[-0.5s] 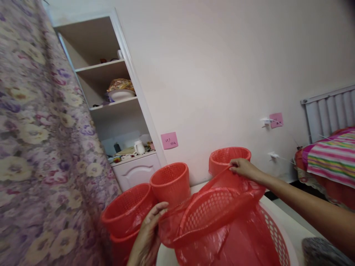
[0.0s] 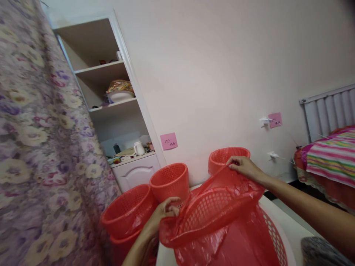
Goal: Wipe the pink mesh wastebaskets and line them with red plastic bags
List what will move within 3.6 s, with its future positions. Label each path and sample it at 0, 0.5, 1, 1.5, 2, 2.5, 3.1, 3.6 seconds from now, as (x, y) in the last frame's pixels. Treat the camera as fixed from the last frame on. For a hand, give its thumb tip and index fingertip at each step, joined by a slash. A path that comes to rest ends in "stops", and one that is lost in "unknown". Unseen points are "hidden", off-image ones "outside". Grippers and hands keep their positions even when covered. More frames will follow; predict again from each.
red plastic bag with white stuffing: (221, 225) (221, 226) (217, 221) (225, 224) (224, 225) (222, 222) (224, 226) (225, 231)
left hand: (181, 212)/(179, 200) (182, 206)/(180, 200) (164, 195)/(162, 189) (188, 259)/(185, 215) (167, 230)/(177, 228) (169, 260)/(163, 219) (204, 209)/(204, 200) (217, 200)/(214, 197)
right hand: (230, 166)/(228, 168) (234, 165)/(230, 164) (241, 156)/(238, 155) (259, 169)/(252, 161) (267, 169)/(256, 170) (282, 193)/(266, 174) (229, 203)/(226, 201) (218, 191)/(216, 188)

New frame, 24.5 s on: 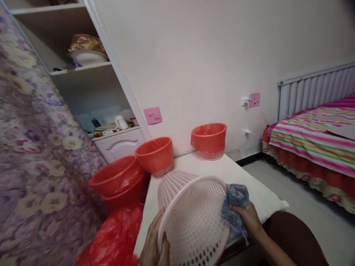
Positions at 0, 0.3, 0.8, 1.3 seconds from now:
grey knitted cloth: (235, 205) (213, 191) (212, 201) (211, 208)
left hand: (164, 236)/(164, 215) (171, 232)/(176, 211) (170, 238)/(178, 213) (179, 233)/(182, 213)
right hand: (229, 201)/(229, 195) (221, 193)/(215, 190) unknown

